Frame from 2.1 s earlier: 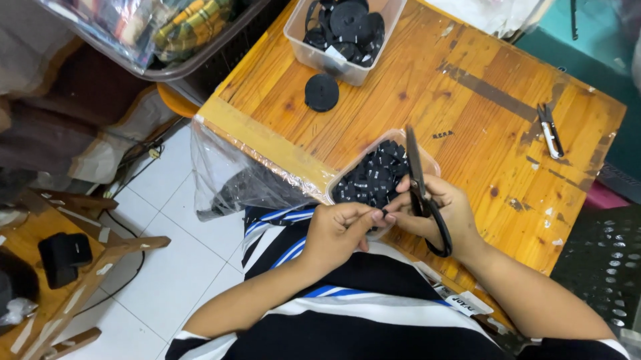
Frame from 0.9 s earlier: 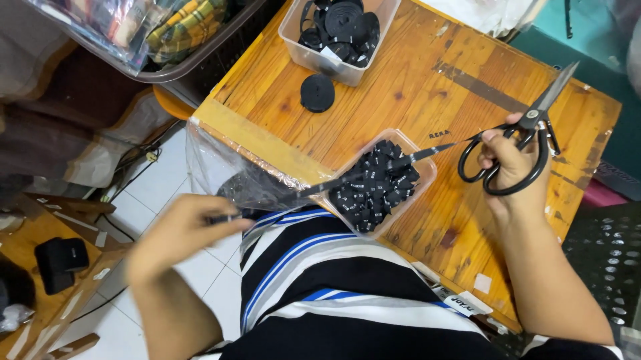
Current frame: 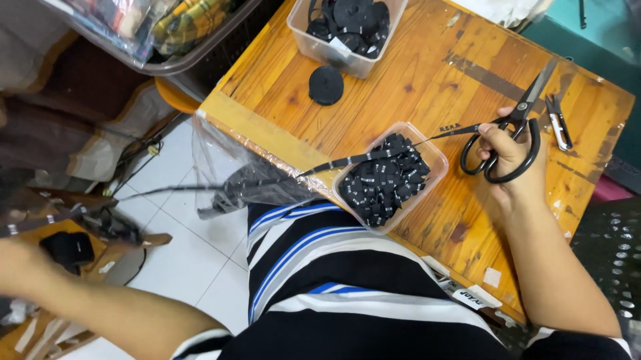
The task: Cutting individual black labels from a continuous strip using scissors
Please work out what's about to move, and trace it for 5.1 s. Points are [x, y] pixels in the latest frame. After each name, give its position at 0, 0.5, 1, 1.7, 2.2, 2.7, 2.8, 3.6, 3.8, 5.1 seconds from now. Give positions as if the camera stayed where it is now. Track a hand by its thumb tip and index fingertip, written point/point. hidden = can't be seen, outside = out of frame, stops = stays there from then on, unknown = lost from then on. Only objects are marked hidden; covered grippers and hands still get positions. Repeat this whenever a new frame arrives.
large black-handled scissors: [515, 125] [505, 123] [473, 145] [458, 158] [463, 176] [443, 212] [443, 217] [425, 220] [425, 219] [416, 222]
black printed label strip: [270, 182] [270, 183] [334, 202] [399, 192] [383, 183] [366, 176] [365, 175] [359, 165] [368, 171] [368, 175]
left hand: [10, 245]/[12, 249] [92, 175]/[101, 171] [166, 153]/[166, 137] [398, 203]/[398, 210] [380, 185]/[391, 181] [370, 178]/[380, 171] [369, 177]/[378, 169] [357, 166]/[363, 162] [365, 174]/[371, 172] [369, 178]/[373, 172]
right hand: [483, 127]/[501, 114] [476, 129]/[492, 116] [444, 169]/[449, 144] [425, 183]/[436, 152] [442, 216]/[431, 152] [428, 242]/[416, 176] [434, 250]/[418, 185] [438, 241]/[406, 226] [432, 232]/[406, 222] [419, 226]/[397, 223]

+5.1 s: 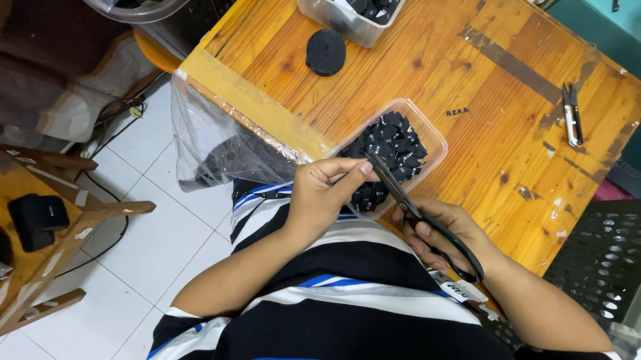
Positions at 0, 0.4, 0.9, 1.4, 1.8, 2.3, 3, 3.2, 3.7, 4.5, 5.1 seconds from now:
large black-handled scissors: [415, 215] [413, 214] [413, 212] [412, 212] [413, 212] [427, 202] [449, 184] [454, 179] [460, 170] [422, 218] [418, 216]
black printed label strip: [368, 162] [367, 161] [366, 161] [366, 160] [367, 160] [370, 165] [401, 205] [396, 205] [397, 202] [368, 163] [370, 168]
left hand: [368, 165]/[373, 158] [366, 166]/[371, 159] [365, 166]/[370, 159] [365, 164]/[371, 160] [366, 165]/[372, 159] [368, 165]/[375, 160] [406, 208]/[409, 210] [403, 206]/[408, 204] [396, 205]/[403, 203] [365, 166]/[372, 161] [367, 172]/[375, 172]
right hand: [418, 221]/[394, 215] [417, 218]/[393, 215] [417, 220]/[394, 217] [416, 220]/[392, 220] [415, 220]/[393, 217] [421, 214]/[402, 203] [403, 211]/[432, 178] [411, 206]/[439, 173] [425, 201]/[445, 167] [436, 231]/[402, 230] [424, 223]/[398, 226]

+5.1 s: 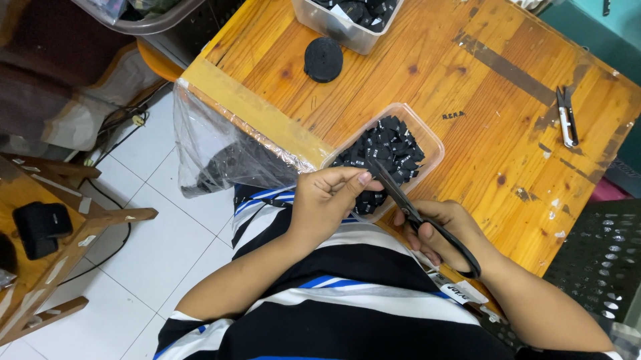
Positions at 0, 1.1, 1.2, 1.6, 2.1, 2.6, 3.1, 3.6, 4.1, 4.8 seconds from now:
large black-handled scissors: [416, 217] [414, 216] [415, 216] [414, 214] [413, 215] [428, 203] [449, 189] [472, 180] [447, 203] [420, 220]
black printed label strip: [368, 171] [369, 171] [370, 171] [369, 172] [369, 171] [369, 175] [400, 206] [398, 204] [369, 173] [363, 169]
left hand: [365, 175]/[373, 175] [366, 178]/[374, 177] [367, 177]/[374, 176] [365, 178]/[373, 177] [366, 177]/[373, 176] [368, 175]/[378, 177] [403, 212]/[403, 217] [394, 211]/[403, 209] [369, 179]/[377, 172] [364, 172]/[368, 165]
right hand: [421, 224]/[397, 227] [415, 218]/[397, 230] [414, 217]/[397, 229] [414, 217]/[396, 229] [412, 218]/[397, 229] [412, 219]/[405, 201] [403, 211]/[425, 189] [426, 196]/[454, 172] [451, 254]/[427, 205] [422, 262]/[395, 225]

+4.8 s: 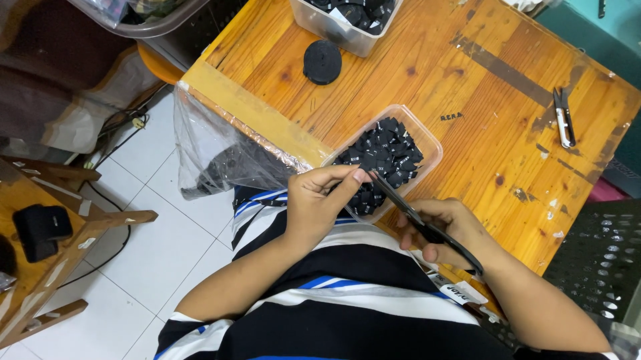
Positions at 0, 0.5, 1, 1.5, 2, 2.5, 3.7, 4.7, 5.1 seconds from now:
large black-handled scissors: [419, 220] [416, 218] [413, 216] [412, 216] [411, 216] [411, 215] [460, 184] [435, 215] [423, 218]
black printed label strip: [363, 169] [367, 173] [367, 174] [367, 174] [366, 173] [367, 173] [397, 205] [363, 167] [369, 171]
left hand: [363, 173]/[367, 165] [370, 178]/[373, 167] [369, 179]/[373, 169] [368, 178]/[372, 168] [365, 178]/[372, 171] [363, 178]/[370, 173] [392, 216]/[400, 208] [361, 173]/[363, 167] [369, 177]/[373, 175]
right hand: [421, 261]/[394, 225] [420, 231]/[395, 226] [417, 220]/[395, 227] [414, 220]/[397, 229] [411, 218]/[397, 229] [412, 221]/[397, 230] [417, 202]/[442, 176] [450, 257]/[409, 224] [432, 250]/[395, 225]

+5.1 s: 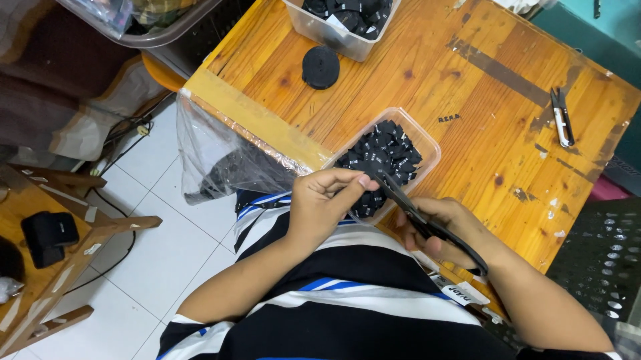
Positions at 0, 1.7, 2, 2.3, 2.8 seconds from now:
large black-handled scissors: [421, 218] [409, 213] stops
right hand: [429, 249]/[393, 225] [407, 224]/[393, 227] [405, 224]/[392, 227] [403, 224]/[391, 228] [400, 225]/[392, 228]

